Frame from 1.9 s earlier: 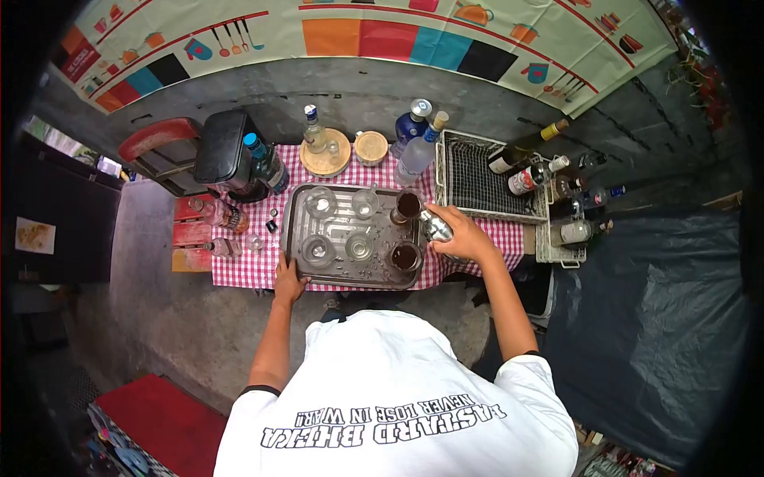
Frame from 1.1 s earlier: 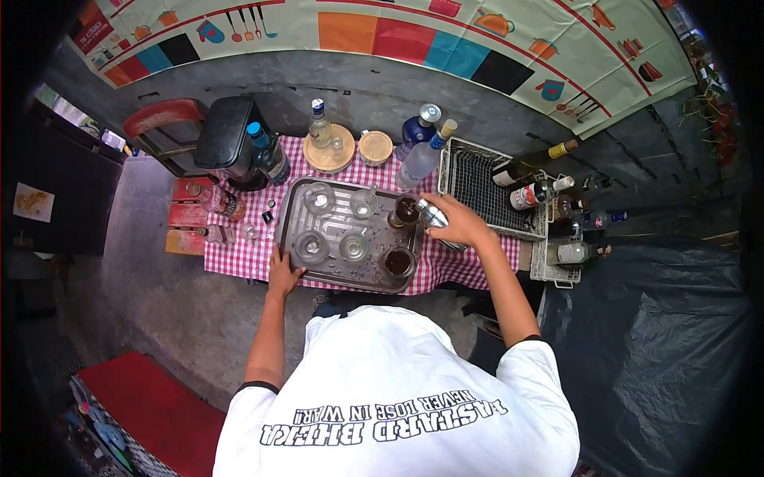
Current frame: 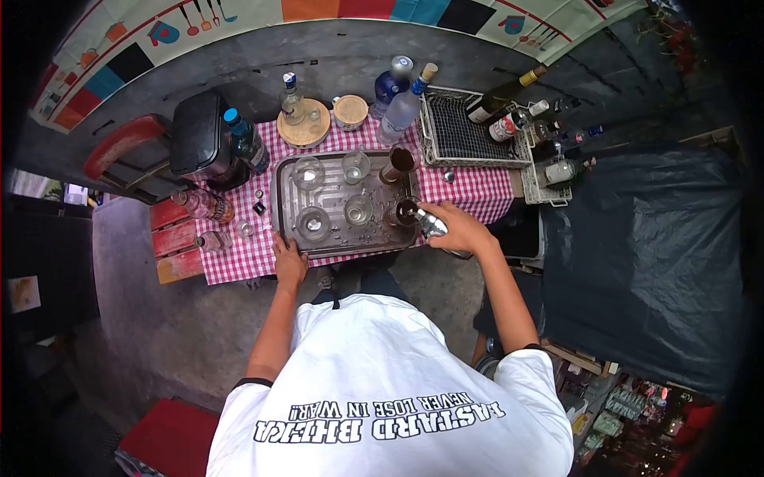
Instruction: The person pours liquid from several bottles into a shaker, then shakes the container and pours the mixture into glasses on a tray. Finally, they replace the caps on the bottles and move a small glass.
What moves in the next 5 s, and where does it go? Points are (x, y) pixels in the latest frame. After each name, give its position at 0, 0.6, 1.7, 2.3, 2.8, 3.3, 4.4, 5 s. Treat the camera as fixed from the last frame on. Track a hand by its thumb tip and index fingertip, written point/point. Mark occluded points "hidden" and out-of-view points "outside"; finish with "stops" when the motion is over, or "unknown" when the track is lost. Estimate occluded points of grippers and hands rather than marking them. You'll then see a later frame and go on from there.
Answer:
steel cocktail shaker body: (452, 241) (450, 236) (450, 231) (458, 197) (452, 167) (455, 154) (443, 151) (454, 187)
steel shaker strainer top: (431, 223) (427, 222) (430, 216) (441, 182) (424, 158) (427, 153) (414, 153) (443, 165)
left hand: (305, 255)/(290, 237) (305, 255)/(291, 236) (305, 255)/(291, 237) (304, 257)/(290, 238) (306, 256)/(287, 237) (305, 256)/(288, 237) (306, 256)/(288, 237) (290, 251)/(276, 230)
right hand: (431, 244)/(421, 204) (431, 241)/(417, 203) (434, 237)/(421, 200) (445, 200)/(432, 161) (433, 173)/(412, 146) (440, 167)/(413, 142) (426, 168)/(401, 145) (444, 187)/(435, 145)

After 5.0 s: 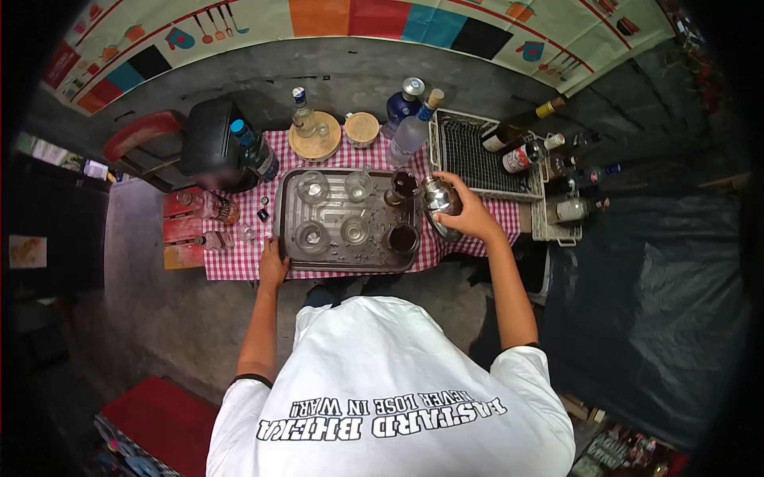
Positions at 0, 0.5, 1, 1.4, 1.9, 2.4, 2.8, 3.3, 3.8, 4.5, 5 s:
steel cocktail shaker body: (448, 221) (450, 277) (448, 270) (443, 274) (448, 213) (432, 181) (432, 180) (434, 185) (439, 193) (454, 207) (426, 243)
steel shaker strainer top: (439, 197) (431, 255) (426, 249) (428, 247) (420, 196) (409, 179) (408, 175) (408, 180) (413, 185) (447, 187) (449, 264)
left hand: (287, 260)/(277, 238) (284, 256)/(274, 231) (284, 256)/(276, 230) (283, 255)/(275, 230) (286, 258)/(276, 235) (287, 256)/(275, 234) (287, 255)/(276, 233) (287, 256)/(276, 233) (285, 257)/(274, 233) (282, 262)/(259, 248) (436, 265)/(425, 207)
right hand: (437, 220)/(433, 175) (430, 274)/(426, 232) (426, 270)/(422, 229) (426, 269)/(423, 225) (422, 213)/(412, 177) (418, 198)/(406, 171) (419, 195)/(406, 168) (416, 199)/(404, 171) (421, 203)/(410, 173) (446, 216)/(446, 163) (440, 293)/(469, 234)

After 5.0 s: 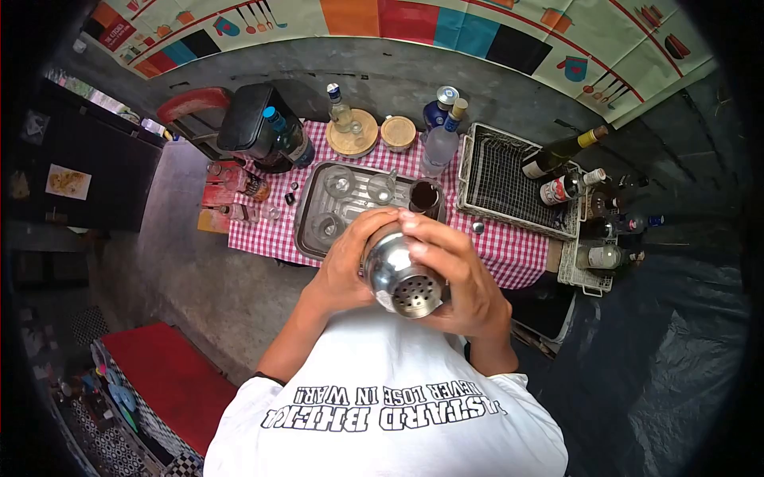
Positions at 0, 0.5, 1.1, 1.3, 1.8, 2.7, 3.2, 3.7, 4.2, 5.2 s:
steel cocktail shaker body: (387, 253) (361, 244) (335, 220) (317, 205) (285, 196) (228, 203) (241, 213) (317, 214) (414, 250) (381, 217)
steel shaker strainer top: (407, 280) (370, 247) (342, 218) (321, 202) (290, 194) (225, 196) (234, 208) (336, 216) (451, 233) (398, 189)
small steel shaker cap: (477, 227) (477, 227) (479, 226) (481, 218) (273, 190) (224, 194) (219, 208) (345, 211) (467, 227) (413, 175)
left hand: (407, 280)/(396, 215) (384, 263)/(362, 216) (352, 244)/(334, 193) (334, 228)/(317, 178) (293, 220)/(288, 171) (218, 232)/(253, 189) (213, 219)/(288, 209) (310, 255)/(344, 192) (428, 277)/(404, 224) (388, 249)/(388, 207)
right hand: (393, 309)/(411, 250) (480, 237)/(492, 223) (470, 231)/(481, 223) (474, 224)/(486, 213) (293, 215)/(295, 177) (247, 213)/(248, 181) (233, 225)/(249, 181) (349, 209)/(354, 190) (433, 259)/(451, 200) (409, 200)/(398, 171)

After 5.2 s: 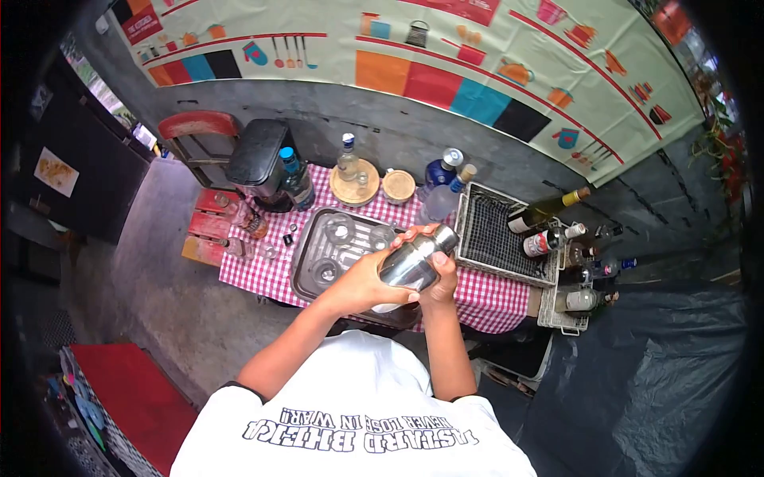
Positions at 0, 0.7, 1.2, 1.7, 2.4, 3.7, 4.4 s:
steel cocktail shaker body: (403, 270) (289, 247) (350, 257) (324, 241) (301, 232) hidden (248, 225)
steel shaker strainer top: (430, 248) (482, 292) (471, 285) (475, 283) (469, 279) stops
small steel shaker cap: (445, 237) (496, 290) (482, 284) (477, 282) stops
black bottle cap with silver top: (288, 240) (288, 240) (288, 240) (288, 240) (288, 240) hidden (268, 205)
left hand: (413, 298)/(408, 261) (299, 283)/(311, 249) (346, 285)/(345, 251) (332, 264)/(312, 231) (309, 254)/(308, 224) (226, 274)/(225, 259) (210, 242)/(209, 222)
right hand: (437, 258)/(425, 230) (496, 299)/(500, 288) (472, 282)/(485, 283) (469, 297)/(485, 286) (403, 351)/(416, 347) (293, 240)/(290, 234) (257, 212)/(266, 200)

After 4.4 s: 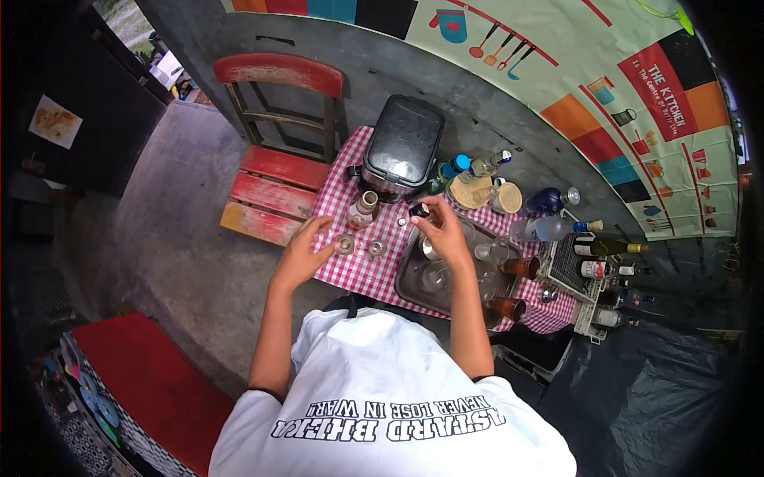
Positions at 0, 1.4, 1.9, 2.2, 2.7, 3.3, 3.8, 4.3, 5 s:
black bottle cap with silver top: (419, 211) (371, 198) stops
left hand: (336, 249)/(330, 220) (363, 213)/(362, 189) (364, 213)/(361, 191) (365, 211)/(362, 192) (364, 210)/(362, 193) (362, 213)/(360, 192) (362, 213)/(361, 194) stops
right hand: (411, 221)/(418, 206) (370, 208)/(370, 187) (369, 210)/(368, 187) (371, 210)/(375, 187) (360, 217)/(372, 191) (364, 209)/(375, 189) (361, 217)/(373, 192) (370, 214)/(374, 194) (358, 211)/(370, 195)

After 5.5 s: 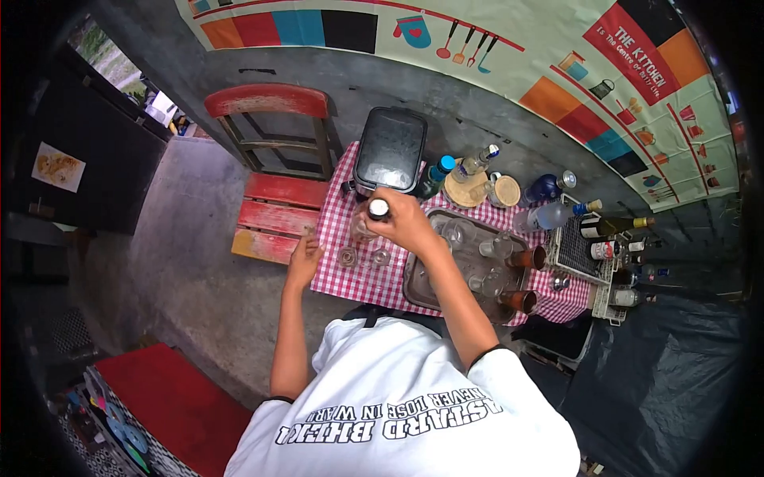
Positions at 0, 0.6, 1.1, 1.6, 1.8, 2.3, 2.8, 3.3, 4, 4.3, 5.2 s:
glass bottle of amber liquor: (365, 227) (497, 121) (447, 140) (434, 147) (433, 152) (439, 147) stops
black bottle cap with silver top: (378, 209) (555, 108) (468, 115) (451, 127) stops
small clear glass bottle: (349, 255) (349, 255) (349, 255) (349, 255) (349, 255) (349, 255) (349, 255) (347, 256) (440, 266) (516, 291) (568, 333)
small silver screw cap: hidden (403, 228) (403, 228) (403, 228) (403, 228) (403, 228) (399, 220) (396, 212) (489, 263) (551, 292) (587, 327)
left hand: (324, 249)/(315, 236) (334, 249)/(328, 236) (325, 249)/(325, 242) (322, 248)/(322, 242) (320, 249)/(323, 243) (317, 258)/(325, 244) (344, 278)/(334, 251) (357, 267)/(350, 247) (435, 292)/(438, 257) (494, 313)/(502, 281) (547, 352)/(550, 327)
right hand: (364, 218)/(374, 206) (519, 96)/(536, 101) (452, 116)/(468, 116) (436, 134)/(451, 128) (441, 138)/(453, 125) (454, 202)/(460, 195) (396, 235)/(392, 224) (397, 237)/(393, 220) (485, 275)/(499, 253) (546, 302)/(556, 285) (585, 332)/(590, 319)

